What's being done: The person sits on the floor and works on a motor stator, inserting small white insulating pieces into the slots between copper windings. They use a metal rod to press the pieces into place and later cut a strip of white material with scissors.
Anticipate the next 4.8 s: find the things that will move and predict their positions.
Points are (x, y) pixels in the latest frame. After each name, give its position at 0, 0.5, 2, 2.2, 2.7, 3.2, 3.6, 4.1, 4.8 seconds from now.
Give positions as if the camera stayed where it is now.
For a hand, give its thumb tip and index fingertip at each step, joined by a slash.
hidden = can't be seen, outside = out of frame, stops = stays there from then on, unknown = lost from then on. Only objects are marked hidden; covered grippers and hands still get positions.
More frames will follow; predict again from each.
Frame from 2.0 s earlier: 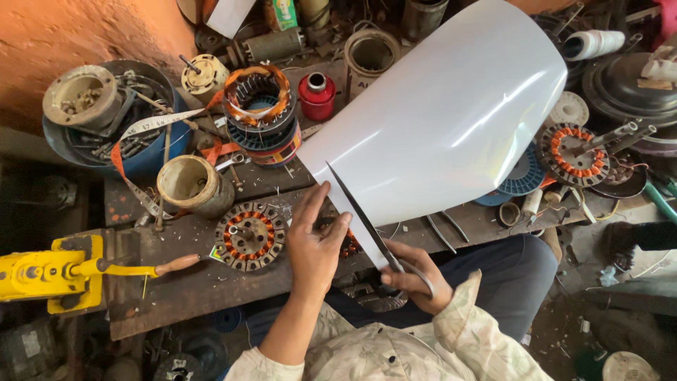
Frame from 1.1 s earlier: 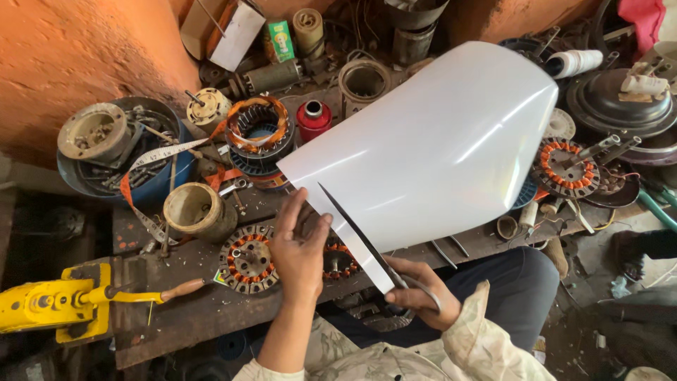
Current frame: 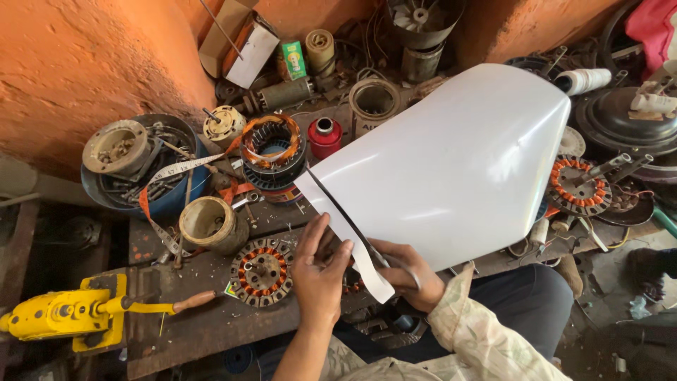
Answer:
large white insulation sheet: (450, 173) (467, 171) (467, 171) (467, 171) (463, 169) (580, 61) (556, 93) stops
large metal scissors: (365, 243) (367, 237) (323, 348) (277, 347) (300, 351) (315, 358) (360, 354) (387, 307) (452, 283)
long white insulation strip: (344, 233) (348, 243) (260, 315) (243, 341) (273, 341) (270, 340) (309, 315) (360, 243) (329, 253)
left hand: (349, 246)/(327, 216) (344, 244)/(324, 218) (268, 326)/(272, 321) (232, 344)/(241, 339) (247, 332)/(261, 329) (242, 330)/(254, 316) (294, 321)/(302, 287) (352, 247)/(355, 249) (335, 261)/(334, 256)
right hand: (377, 275)/(361, 247) (381, 271)/(360, 245) (455, 296)/(449, 279) (491, 274)/(511, 265) (521, 225)/(520, 215) (636, 80)/(609, 78) (415, 298)/(410, 292) (416, 342)/(423, 304) (448, 325)/(441, 282)

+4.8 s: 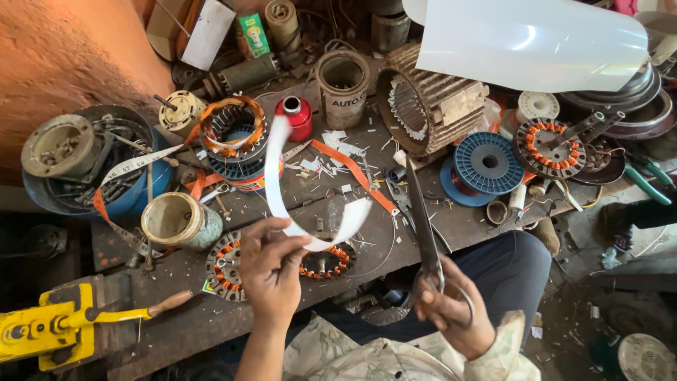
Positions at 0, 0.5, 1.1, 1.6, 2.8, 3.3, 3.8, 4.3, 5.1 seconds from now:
large metal scissors: (431, 254) (373, 259) (384, 252) (383, 301) (384, 297) (387, 290) (388, 281) (399, 310) (384, 275)
long white insulation strip: (301, 235) (306, 223) (317, 233) (302, 217) (316, 209) (329, 209) (335, 204) (321, 192) (331, 223)
left hand: (309, 242)/(306, 238) (319, 252)/(312, 237) (347, 293)/(339, 269) (320, 251)/(300, 221) (342, 253)/(316, 212) (358, 270)/(337, 228) (371, 286)/(350, 242) (340, 239)/(324, 205) (344, 247)/(322, 209)
right hand: (427, 296)/(420, 253) (354, 297)/(356, 250) (359, 294)/(369, 246) (421, 338)/(370, 302) (388, 351)/(374, 300) (385, 339)/(373, 288) (386, 330)/(373, 288) (385, 336)/(376, 291) (390, 336)/(376, 292)

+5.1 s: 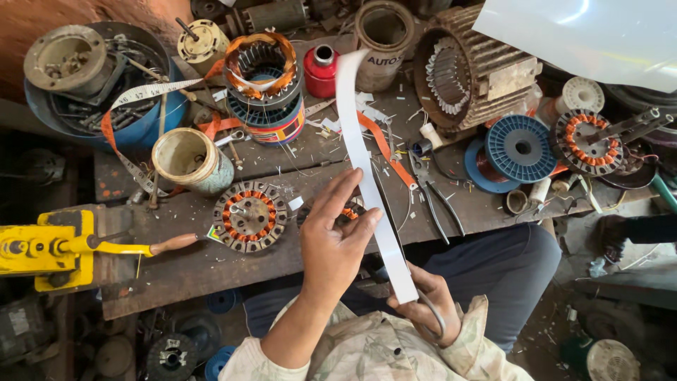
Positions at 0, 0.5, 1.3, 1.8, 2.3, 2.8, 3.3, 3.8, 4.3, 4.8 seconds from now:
long white insulation strip: (367, 185) (385, 203) (387, 217) (386, 225) (391, 241) (382, 246) (390, 252) (395, 261) (399, 260) (401, 270)
thin white offcut sliver: hidden hidden hidden hidden (445, 269) (437, 308) (436, 308) (443, 287) (460, 281) (412, 205)
left hand: (377, 211)/(360, 169) (394, 237)/(380, 194) (381, 213)/(368, 174) (383, 221)/(370, 179) (385, 232)/(375, 193) (368, 203)/(357, 167) (375, 209)/(363, 175) (385, 220)/(375, 186) (387, 221)/(378, 189) (384, 209)/(374, 178)
right hand: (400, 307)/(388, 264) (393, 295)/(389, 263) (396, 303)/(390, 269) (390, 301)/(390, 256) (390, 288)/(386, 251) (395, 294)/(385, 249) (385, 291)/(382, 251) (393, 282)/(385, 239) stops

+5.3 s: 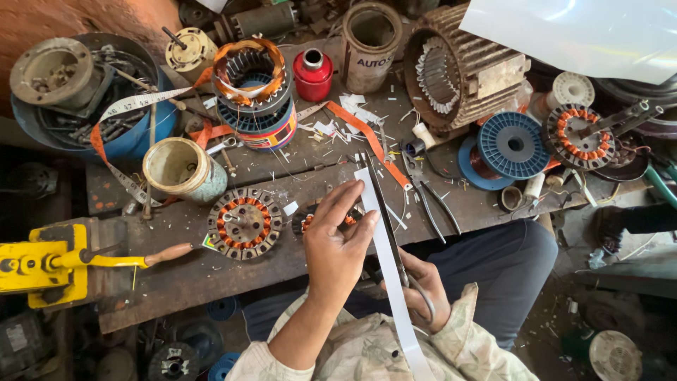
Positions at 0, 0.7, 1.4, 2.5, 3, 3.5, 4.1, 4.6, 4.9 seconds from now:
large metal scissors: (394, 246) (395, 243) (457, 241) (385, 221) (376, 207) (377, 209) (378, 211) (393, 192) (382, 177)
long white insulation strip: (391, 273) (386, 264) (405, 145) (356, 140) (356, 136) (356, 136) (355, 131) (344, 139) (344, 139)
small white insulating piece: hidden hidden hidden hidden hidden hidden hidden (332, 156) (317, 191)
left hand: (374, 214)/(363, 183) (369, 208)/(358, 184) (314, 152)/(313, 146) (344, 154)/(340, 140) (341, 150)/(338, 142) (341, 151)/(338, 144) (341, 151)/(338, 145) (334, 159)/(332, 141) (310, 198)/(307, 189)
right hand: (387, 289)/(381, 247) (388, 281)/(385, 241) (437, 271)/(443, 238) (387, 261)/(373, 222) (375, 253)/(366, 214) (376, 252)/(367, 213) (375, 252)/(368, 215) (391, 228)/(410, 198) (387, 215)/(397, 184)

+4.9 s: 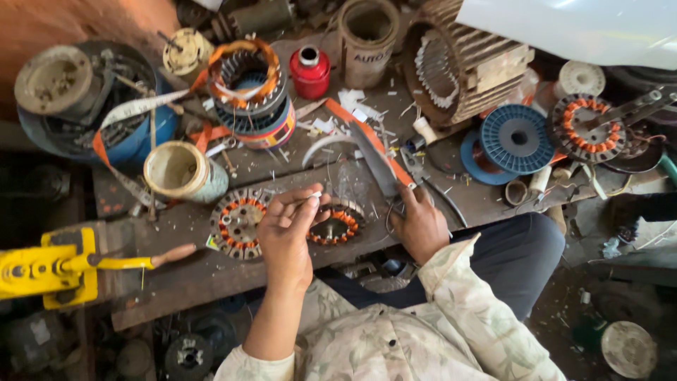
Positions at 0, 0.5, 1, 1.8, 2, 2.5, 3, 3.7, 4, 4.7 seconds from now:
large metal scissors: (385, 178) (372, 183) stops
small white insulating piece: (317, 195) (331, 245) (348, 262) (351, 271) (358, 279) (362, 269) (357, 275) (374, 251) (354, 234) (352, 230)
round stator with copper windings and shaft: (332, 223) (332, 223) (332, 223) (332, 223) (332, 223) (332, 223) (332, 223) (332, 223) (332, 229) (346, 227)
left hand: (311, 202)/(307, 193) (324, 255)/(321, 242) (343, 269)/(343, 258) (345, 272)/(345, 271) (351, 278)/(352, 272) (359, 275)/(359, 264) (354, 276)/(351, 271) (310, 245)/(290, 227) (326, 227)/(310, 202) (344, 237)/(337, 215)
right hand: (391, 216)/(400, 184) (365, 253)/(365, 230) (358, 268)/(359, 258) (357, 280)/(359, 269) (361, 287)/(364, 274) (370, 277)/(366, 266) (364, 281)/(366, 270) (379, 256)/(379, 246) (366, 240)/(364, 229) (364, 237)/(360, 231)

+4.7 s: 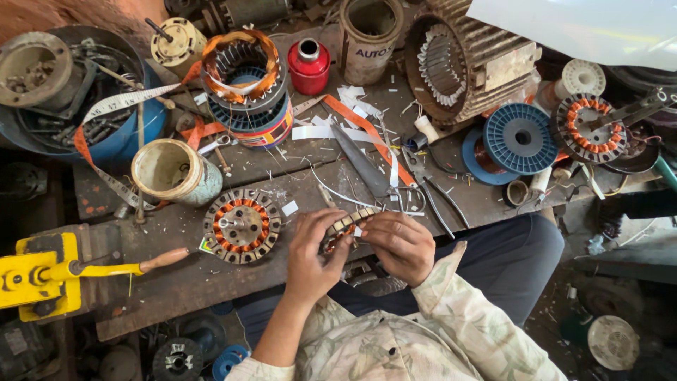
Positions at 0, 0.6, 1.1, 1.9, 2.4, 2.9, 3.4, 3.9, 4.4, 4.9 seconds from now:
round stator with copper windings and shaft: (345, 225) (349, 229) (353, 226) (357, 226) (362, 224) (363, 222) (354, 228) (354, 228) (356, 229) (348, 221)
left hand: (348, 238)/(341, 216) (353, 239)/(347, 218) (351, 238)/(342, 219) (349, 243)/(357, 232) (354, 241)/(359, 231) (357, 243)/(364, 232) (355, 238)/(331, 238) (356, 240)/(348, 214) (354, 238)/(348, 219) (346, 221)/(335, 206)
right hand: (370, 239)/(366, 234) (373, 243)/(372, 234) (375, 242)/(372, 235) (370, 244)/(368, 230) (373, 244)/(369, 231) (375, 250)/(369, 227) (378, 240)/(385, 212) (361, 242)/(368, 218) (361, 240)/(370, 222) (410, 245)/(442, 203)

